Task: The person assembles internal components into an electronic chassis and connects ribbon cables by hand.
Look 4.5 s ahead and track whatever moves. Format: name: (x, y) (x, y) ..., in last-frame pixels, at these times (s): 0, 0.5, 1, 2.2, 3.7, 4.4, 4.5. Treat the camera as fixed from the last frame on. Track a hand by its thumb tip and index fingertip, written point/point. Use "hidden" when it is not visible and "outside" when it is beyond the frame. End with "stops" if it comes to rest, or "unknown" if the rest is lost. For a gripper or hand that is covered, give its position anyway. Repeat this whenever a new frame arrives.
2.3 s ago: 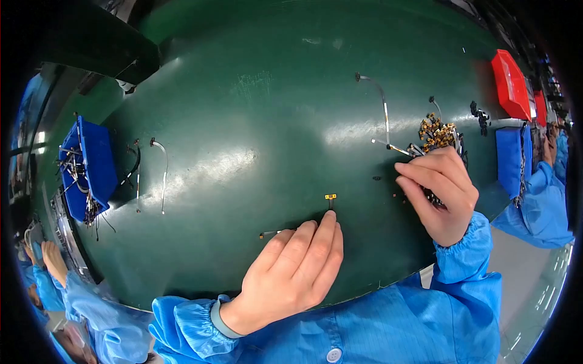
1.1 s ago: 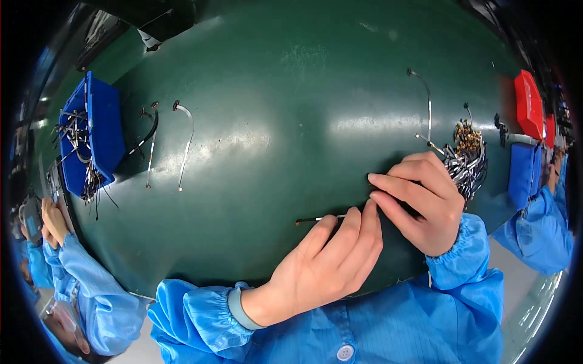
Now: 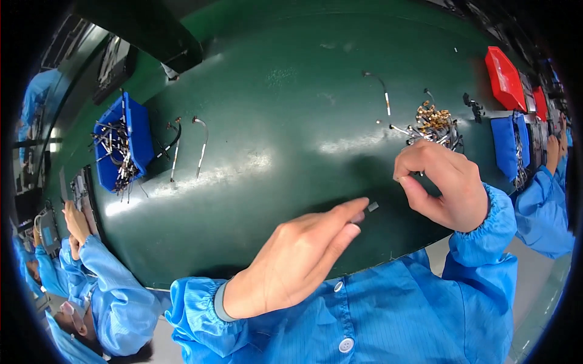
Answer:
black ribbon cable: (364, 211) hidden hidden outside (292, 196) stops
open tablet chassis: hidden (461, 1) (461, 1) outside (314, 172) stops
left hand: (338, 223)/(360, 197) (401, 229)/(416, 204) (418, 232)/(422, 213) outside (268, 249)/(260, 226) (265, 231)/(267, 218) (263, 243)/(266, 230)
right hand: (406, 179)/(404, 172) (415, 219)/(421, 198) (426, 223)/(437, 208) outside (302, 195)/(289, 185) (296, 185)/(278, 174) (297, 181)/(280, 174)

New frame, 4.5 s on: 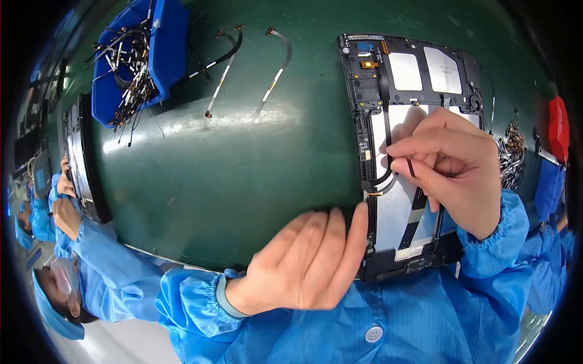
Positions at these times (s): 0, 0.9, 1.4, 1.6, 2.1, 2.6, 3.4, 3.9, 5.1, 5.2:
black ribbon cable: (394, 178) (392, 164) (393, 161) (388, 158) (391, 162) (391, 162) hidden hidden hidden hidden
black ribbon cable: (281, 70) (281, 70) (281, 70) (281, 70) (281, 70) (281, 70) (396, 102) (452, 131) hidden hidden
open tablet chassis: (414, 157) (414, 157) (414, 157) (414, 157) (414, 157) (423, 162) outside hidden hidden hidden
left hand: (341, 230)/(347, 214) (407, 227)/(389, 199) (408, 227)/(388, 197) (398, 227)/(381, 198) (350, 228)/(356, 203) (350, 214)/(367, 191) (282, 45)/(275, 44) (526, 114)/(503, 108) (517, 225)/(519, 218) (519, 205)/(516, 199)
right hand: (404, 161)/(391, 146) (406, 147)/(399, 133) (405, 139)/(405, 129) (401, 123)/(403, 110) (481, 205)/(484, 183) (458, 238)/(488, 200) unknown

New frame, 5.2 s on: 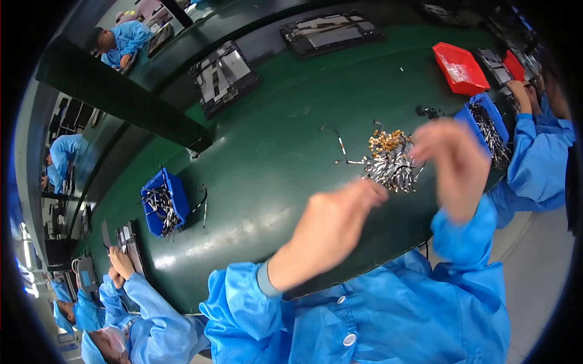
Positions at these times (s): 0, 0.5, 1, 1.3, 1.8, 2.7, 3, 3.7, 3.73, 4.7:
black ribbon cable: hidden (266, 51) (307, 177) (339, 294) (317, 250) (306, 212) (306, 217) (305, 220) stops
open tablet chassis: (331, 33) (331, 33) (310, 40) (304, 194) (306, 207) stops
left hand: (363, 192)/(369, 189) (273, 68)/(285, 68) (299, 73)/(310, 77) (307, 309)/(315, 311) (293, 282)/(299, 280) (265, 263)/(263, 245) (270, 260)/(268, 247) (278, 266)/(273, 255) (281, 270)/(276, 258) (310, 257)/(287, 242)
right hand: (435, 133)/(428, 124) (462, 59)/(464, 56) (353, 23)/(354, 12) (314, 125)/(289, 100) (308, 255)/(280, 250) (279, 220)/(270, 200) (280, 221)/(269, 201) (283, 208)/(275, 203) (283, 208)/(275, 204) (284, 198)/(269, 171)

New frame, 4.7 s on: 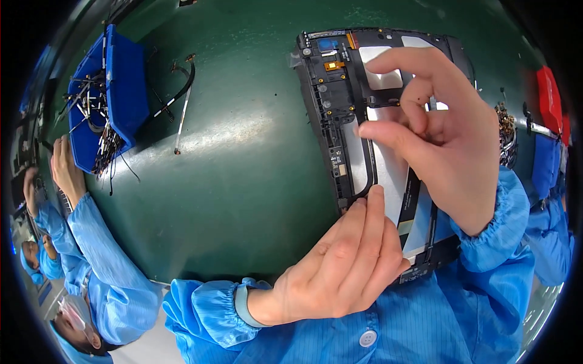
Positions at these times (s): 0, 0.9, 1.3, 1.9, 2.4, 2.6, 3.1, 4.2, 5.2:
black ribbon cable: (374, 164) (439, 162) (432, 162) hidden hidden hidden hidden hidden hidden
black ribbon cable: (475, 85) (475, 85) (475, 85) (475, 85) (475, 85) (473, 85) (559, 215) (545, 222) hidden
open tablet chassis: (396, 153) (493, 165) (504, 180) hidden hidden hidden hidden hidden hidden
left hand: (405, 252)/(371, 215) (402, 231)/(391, 166) (406, 224)/(397, 171) (222, 74)/(219, 50) (208, 58)/(210, 35) (221, 54)/(221, 33) (519, 215)/(523, 171) (524, 228)/(528, 212) unknown
right hand: (383, 129)/(380, 68) (498, 259)/(544, 216) (495, 261)/(543, 224) unknown

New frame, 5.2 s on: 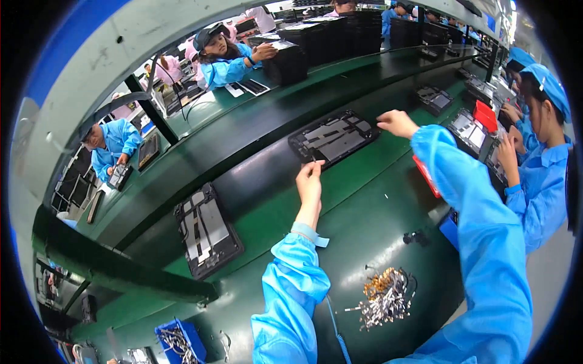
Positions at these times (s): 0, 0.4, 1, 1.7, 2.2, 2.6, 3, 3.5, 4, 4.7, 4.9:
black ribbon cable: (312, 157) (317, 232) outside (300, 347) (302, 348) (303, 348) (299, 345) (300, 344) (303, 343) (279, 338) (275, 330)
open tablet chassis: (333, 138) (321, 187) (312, 336) (312, 336) (312, 336) (312, 336) (312, 336) (312, 336) (312, 336) (304, 338) (304, 334)
left hand: (314, 164)/(320, 164) (324, 263)/(331, 263) outside outside outside outside outside outside outside outside/(278, 360) outside/(280, 355)
right hand: (379, 129)/(378, 121) (348, 129)/(343, 116) (311, 302)/(281, 292) (299, 352)/(289, 340) (301, 349)/(284, 335) (301, 346)/(285, 337) (297, 340)/(289, 338) (296, 338)/(285, 334) (316, 330)/(295, 316) (312, 361)/(293, 360) (296, 355)/(280, 354)

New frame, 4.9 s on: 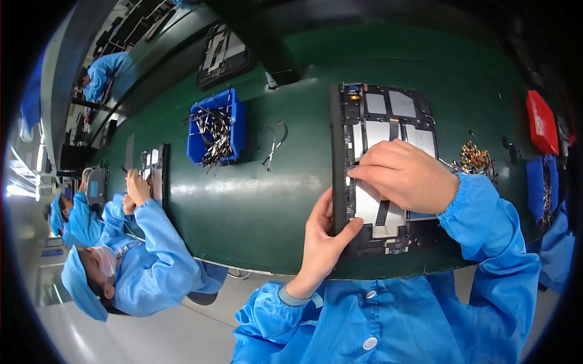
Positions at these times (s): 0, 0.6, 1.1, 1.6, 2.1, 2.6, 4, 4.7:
open tablet chassis: (384, 168) (382, 159) (362, 12) (322, 22) (358, 20) (358, 20) (358, 20) hidden
black ribbon cable: hidden hidden (481, 186) (487, 191) (493, 196) stops
left hand: (360, 219)/(340, 183) (356, 215)/(338, 174) (327, 8)/(325, 9) (299, 25)/(278, 26) (466, 194)/(481, 165) (461, 221)/(469, 186) (485, 210)/(481, 191) (483, 216)/(481, 195)
right hand: (373, 185)/(358, 173) (422, 166)/(396, 158) (503, 198)/(500, 183) (472, 139)/(470, 129) (495, 128)/(493, 117) (505, 152)/(507, 146) (495, 174)/(496, 161) (499, 184)/(495, 172)

